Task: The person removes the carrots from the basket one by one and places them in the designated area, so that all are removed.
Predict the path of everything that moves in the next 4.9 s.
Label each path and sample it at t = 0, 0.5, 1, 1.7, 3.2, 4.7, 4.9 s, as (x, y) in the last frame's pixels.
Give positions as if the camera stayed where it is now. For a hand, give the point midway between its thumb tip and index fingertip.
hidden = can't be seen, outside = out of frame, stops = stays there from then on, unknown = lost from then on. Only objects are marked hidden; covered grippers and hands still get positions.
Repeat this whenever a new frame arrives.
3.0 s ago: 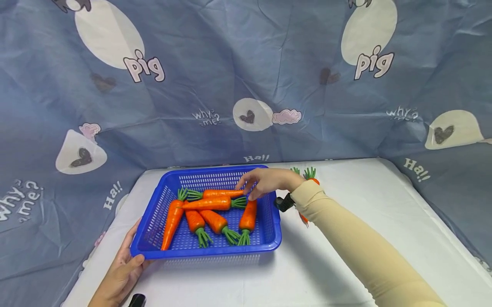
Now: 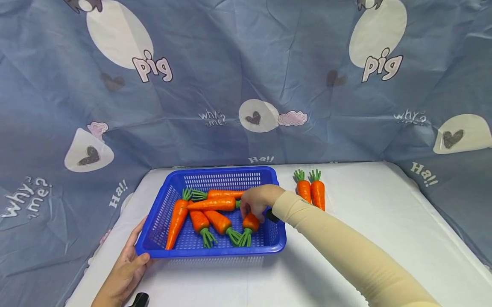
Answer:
orange toy carrot with green top: (252, 219) (247, 214) (245, 208) (240, 205) (249, 201) (262, 194) (263, 193)
right hand: (249, 221) (244, 217) (242, 212) (234, 208) (239, 195) (254, 185) (256, 185)

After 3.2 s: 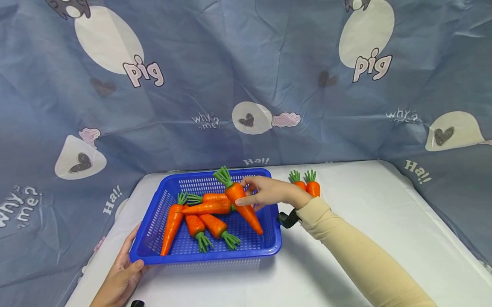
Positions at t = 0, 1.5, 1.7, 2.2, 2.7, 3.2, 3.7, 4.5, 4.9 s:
orange toy carrot with green top: (243, 204) (256, 196) (258, 195) (262, 193) (267, 188) (278, 185) (295, 183) (318, 184) (324, 186)
right hand: (234, 198) (249, 187) (250, 187) (254, 184) (260, 177) (272, 176) (289, 174) (311, 175) (317, 178)

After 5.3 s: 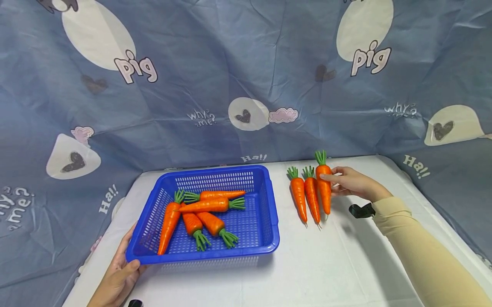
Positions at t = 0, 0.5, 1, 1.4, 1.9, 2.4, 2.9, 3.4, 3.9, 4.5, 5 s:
orange toy carrot with green top: (325, 185) (329, 189) (327, 192) (326, 194) stops
right hand: (318, 177) (322, 182) (321, 186) (320, 188) (319, 188) (319, 189) (320, 193) stops

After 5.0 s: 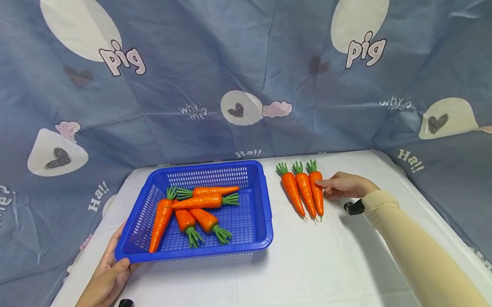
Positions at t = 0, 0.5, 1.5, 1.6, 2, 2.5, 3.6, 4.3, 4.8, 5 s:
right hand: (315, 189) (315, 183) (288, 170) (280, 169) (253, 173) (224, 184) (167, 207) (155, 215) (154, 216) (153, 212)

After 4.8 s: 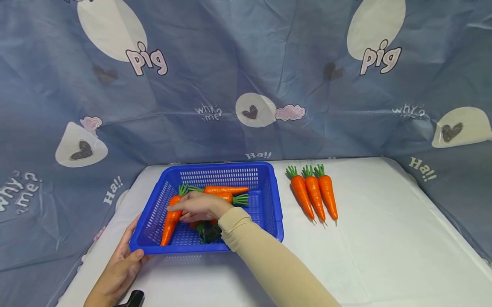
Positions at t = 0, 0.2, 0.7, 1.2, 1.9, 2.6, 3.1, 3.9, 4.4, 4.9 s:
orange toy carrot with green top: (172, 216) (172, 216) (171, 215) (171, 215) (171, 215) (168, 214) (167, 214) (165, 213) (165, 211) (166, 205)
right hand: (169, 211) (167, 207) (168, 205) (168, 204) (168, 202) (169, 198) (166, 203) (161, 203) (160, 201) (162, 192)

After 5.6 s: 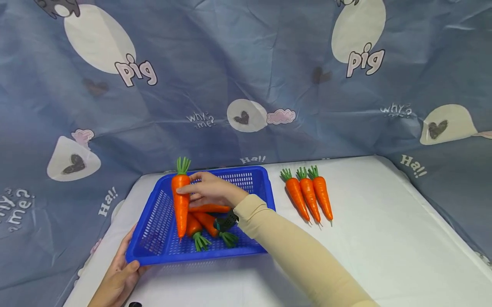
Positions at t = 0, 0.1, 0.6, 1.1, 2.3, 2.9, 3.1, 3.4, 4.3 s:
orange toy carrot with green top: (181, 200) (184, 196) (207, 185) (234, 176) (290, 173) (315, 174) (319, 176) (324, 179) (335, 194)
right hand: (176, 187) (179, 184) (202, 171) (227, 164) (284, 162) (308, 165) (312, 168) (319, 171) (329, 184)

